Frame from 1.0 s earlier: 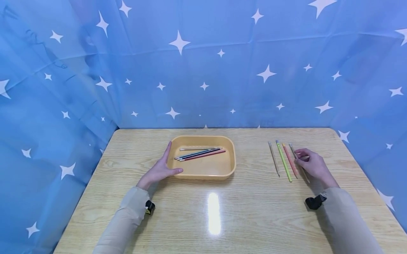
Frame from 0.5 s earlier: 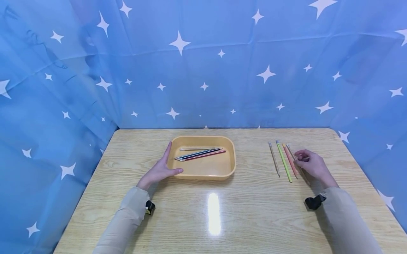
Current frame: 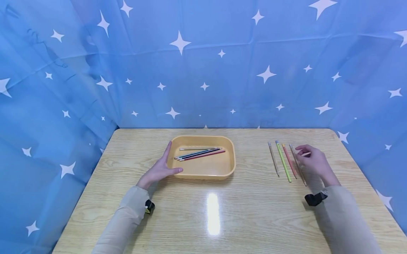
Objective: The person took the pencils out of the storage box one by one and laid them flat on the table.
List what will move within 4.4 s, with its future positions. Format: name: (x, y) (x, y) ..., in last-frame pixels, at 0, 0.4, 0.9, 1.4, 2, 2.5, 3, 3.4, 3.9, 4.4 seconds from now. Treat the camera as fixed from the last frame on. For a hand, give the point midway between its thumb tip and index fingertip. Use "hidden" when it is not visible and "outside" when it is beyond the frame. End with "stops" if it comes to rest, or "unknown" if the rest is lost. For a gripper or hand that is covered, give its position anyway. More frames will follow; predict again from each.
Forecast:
dark red pencil: (202, 156) (202, 156) (202, 156) (202, 156) (202, 156) (202, 156) (202, 156) (203, 156) (203, 163) (203, 165)
right hand: (301, 152) (277, 152) (248, 154) (233, 154) (221, 156) (211, 158) (206, 158) (205, 157) (206, 161) (207, 163)

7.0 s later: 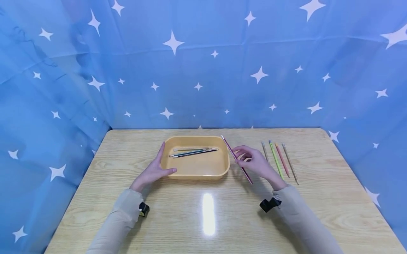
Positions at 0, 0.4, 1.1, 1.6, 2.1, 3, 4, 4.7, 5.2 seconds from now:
dark red pencil: (237, 159) (249, 165) (278, 172) (298, 170) (297, 166) stops
right hand: (239, 156) (252, 161) (280, 166) (301, 165) (300, 161) (294, 155) (259, 160) (241, 158) (234, 155)

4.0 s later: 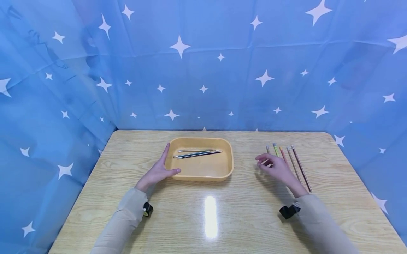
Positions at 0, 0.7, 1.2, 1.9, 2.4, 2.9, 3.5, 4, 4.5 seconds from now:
right hand: (263, 162) (245, 160) (238, 157) (230, 153) (222, 152) (214, 154) (209, 153) (206, 155) (207, 159)

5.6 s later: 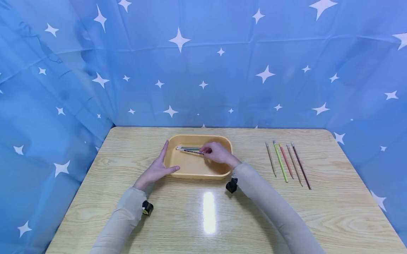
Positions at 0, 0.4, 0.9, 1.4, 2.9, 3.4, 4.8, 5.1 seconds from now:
dark navy pencil: (202, 154) (203, 151) (208, 150) (223, 145) (266, 161) (265, 161) (259, 161) (259, 161)
right hand: (207, 154) (209, 153) (215, 152) (229, 146) (270, 156) (269, 158) (262, 155) (252, 154)

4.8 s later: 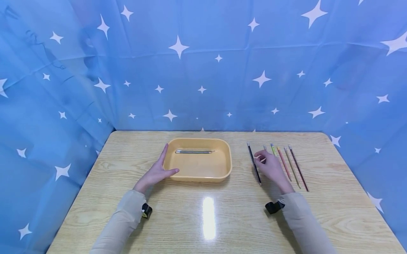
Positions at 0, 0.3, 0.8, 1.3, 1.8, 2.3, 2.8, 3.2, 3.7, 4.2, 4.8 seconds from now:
teal pencil: (194, 152) (194, 152) (194, 152) (194, 152) (194, 152) (194, 152) (193, 151) (196, 160) (197, 162) (196, 157) (197, 154)
right hand: (260, 158) (250, 156) (231, 153) (214, 156) (206, 155) (199, 155) (199, 155) (202, 161) (202, 163) (201, 158) (203, 155)

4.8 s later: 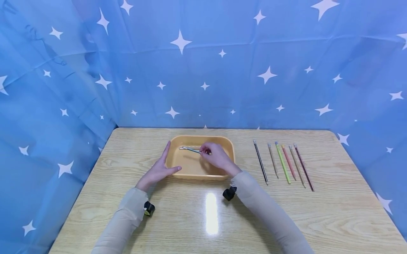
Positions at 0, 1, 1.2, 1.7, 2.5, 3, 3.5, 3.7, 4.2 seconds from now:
teal pencil: (200, 152) (224, 151) (231, 152) (248, 156) (267, 158) stops
right hand: (205, 154) (230, 153) (237, 153) (253, 155) (275, 157) (274, 158) (270, 158) (264, 158) (243, 159)

